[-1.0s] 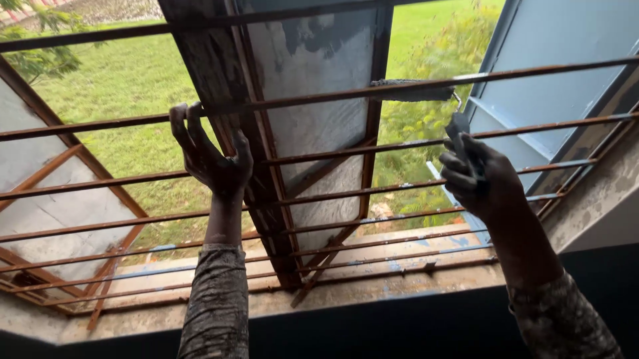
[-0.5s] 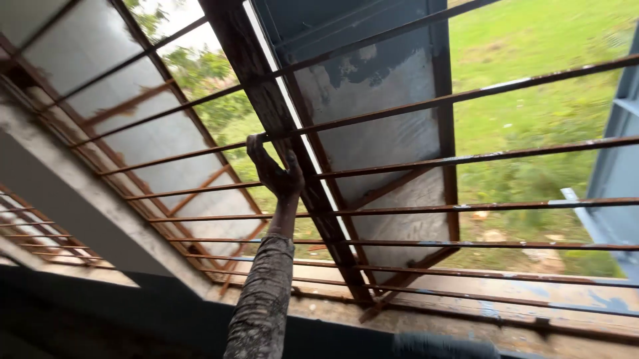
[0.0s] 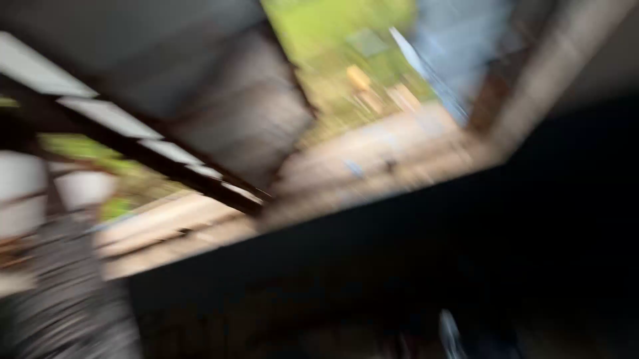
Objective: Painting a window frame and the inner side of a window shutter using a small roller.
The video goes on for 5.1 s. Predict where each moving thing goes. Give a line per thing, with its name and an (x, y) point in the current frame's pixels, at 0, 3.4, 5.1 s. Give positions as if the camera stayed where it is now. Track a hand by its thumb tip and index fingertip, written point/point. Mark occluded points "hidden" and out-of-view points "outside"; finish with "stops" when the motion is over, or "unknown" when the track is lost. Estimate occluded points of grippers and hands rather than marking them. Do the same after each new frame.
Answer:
small paint roller: (450, 334) (511, 268) (383, 159)
left hand: (286, 148)/(254, 139) (490, 263)/(476, 231) (265, 214)/(258, 216)
right hand: (434, 339)/(438, 336) (485, 327)/(481, 328) (414, 215)/(404, 203)

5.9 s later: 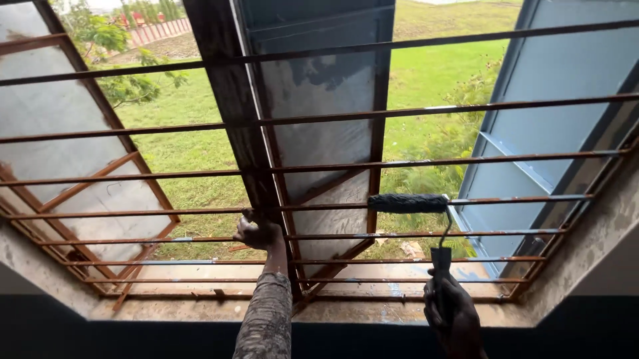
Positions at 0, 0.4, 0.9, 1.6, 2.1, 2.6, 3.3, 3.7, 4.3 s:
small paint roller: (409, 203) (404, 150) (405, 75) (308, 21) (305, 22) (310, 19) (300, 45) (324, 90) (354, 98)
left hand: (248, 208)/(249, 216) (259, 209)/(257, 216) (254, 204)/(256, 215) (255, 205)/(254, 211) (254, 206)/(248, 212) (256, 208)/(252, 213) (251, 205)/(257, 210) (258, 203)/(253, 210) (262, 202)/(259, 210)
right hand: (450, 280)/(432, 271) (440, 209)/(426, 215) (409, 143)/(398, 140) (339, 103)/(325, 94) (347, 102)/(337, 101) (345, 103)/(334, 99) (342, 118)/(332, 115) (380, 138)/(365, 137) (412, 137)/(400, 141)

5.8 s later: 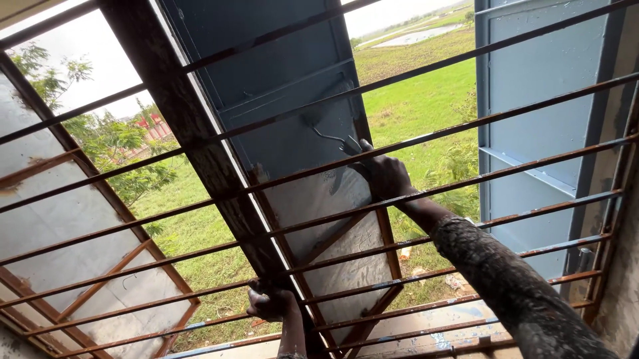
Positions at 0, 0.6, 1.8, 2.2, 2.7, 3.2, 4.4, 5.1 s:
small paint roller: (324, 104) (330, 96) (321, 94) (337, 120) (342, 139) (353, 185) (333, 197) (336, 243)
left hand: (260, 274)/(260, 287) (267, 276)/(254, 289) (267, 277)/(260, 290) (262, 282)/(268, 291) (267, 280)/(268, 292) (260, 285)/(273, 290) (257, 289)/(265, 294) (257, 289)/(265, 294)
right hand: (356, 168)/(359, 143) (347, 162)/(357, 154) (337, 162)/(341, 151) (354, 183)/(363, 178) (368, 195)/(381, 193) (378, 226)/(382, 219) (359, 242)/(369, 236) (375, 314)/(385, 307)

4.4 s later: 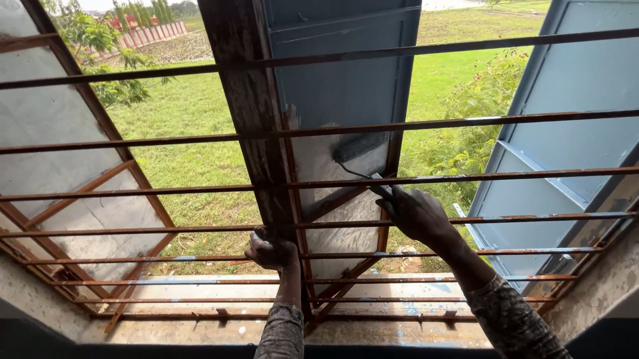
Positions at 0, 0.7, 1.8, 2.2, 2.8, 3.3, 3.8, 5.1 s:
small paint roller: (359, 148) (355, 196) (388, 86) (337, 118) (320, 119) (318, 105) (318, 113) (332, 144)
right hand: (379, 199)/(387, 195) (384, 271)/(392, 266) (439, 144)/(430, 146) (408, 145)/(392, 154) (379, 165)/(361, 173) (389, 145)/(384, 143) (380, 155)/(379, 161) (398, 144)/(397, 132)

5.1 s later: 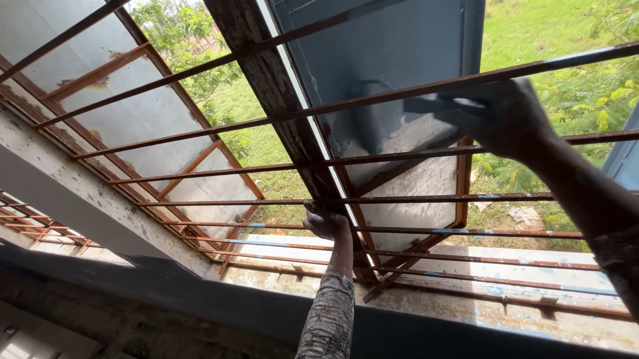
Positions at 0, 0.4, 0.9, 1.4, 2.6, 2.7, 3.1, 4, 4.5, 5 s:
small paint roller: (365, 120) (355, 127) (409, 116) (370, 137) (379, 151) (416, 135) (387, 158) (370, 177) (366, 178) (389, 156)
left hand: (309, 203)/(322, 202) (305, 206)/(322, 204) (309, 206)/(328, 204) (317, 206)/(331, 207) (323, 207)/(333, 212) (321, 207)/(330, 211) (323, 207)/(330, 210) (317, 210)/(322, 214) (316, 212)/(323, 215) (316, 211)/(327, 217)
right hand: (441, 112)/(442, 98) (430, 114)/(427, 99) (491, 106)/(492, 88) (451, 133)/(458, 126) (466, 129)/(468, 116) (505, 121)/(511, 111) (472, 130)/(478, 118) (432, 158)/(433, 161) (426, 153)/(439, 149) (444, 122)/(451, 119)

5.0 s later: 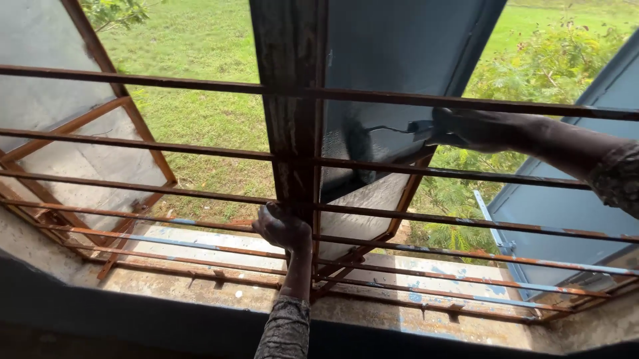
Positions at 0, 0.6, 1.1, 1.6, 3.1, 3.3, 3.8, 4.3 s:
small paint roller: (359, 152) (431, 130) (433, 121) (438, 118) (498, 188) (453, 181) (450, 125) (448, 121)
left hand: (270, 203)/(277, 210) (274, 205)/(273, 208) (286, 205)/(271, 206) (287, 206)/(270, 206) (282, 192)/(285, 202) (283, 191)/(286, 202) (286, 195)/(286, 206) (293, 202)/(271, 204)
right hand: (427, 127)/(427, 124) (514, 111)/(506, 119) (510, 108)/(523, 105) (509, 120)/(523, 109) (552, 256)/(570, 257) (529, 215)/(549, 211) (518, 151)/(533, 149) (509, 145)/(524, 139)

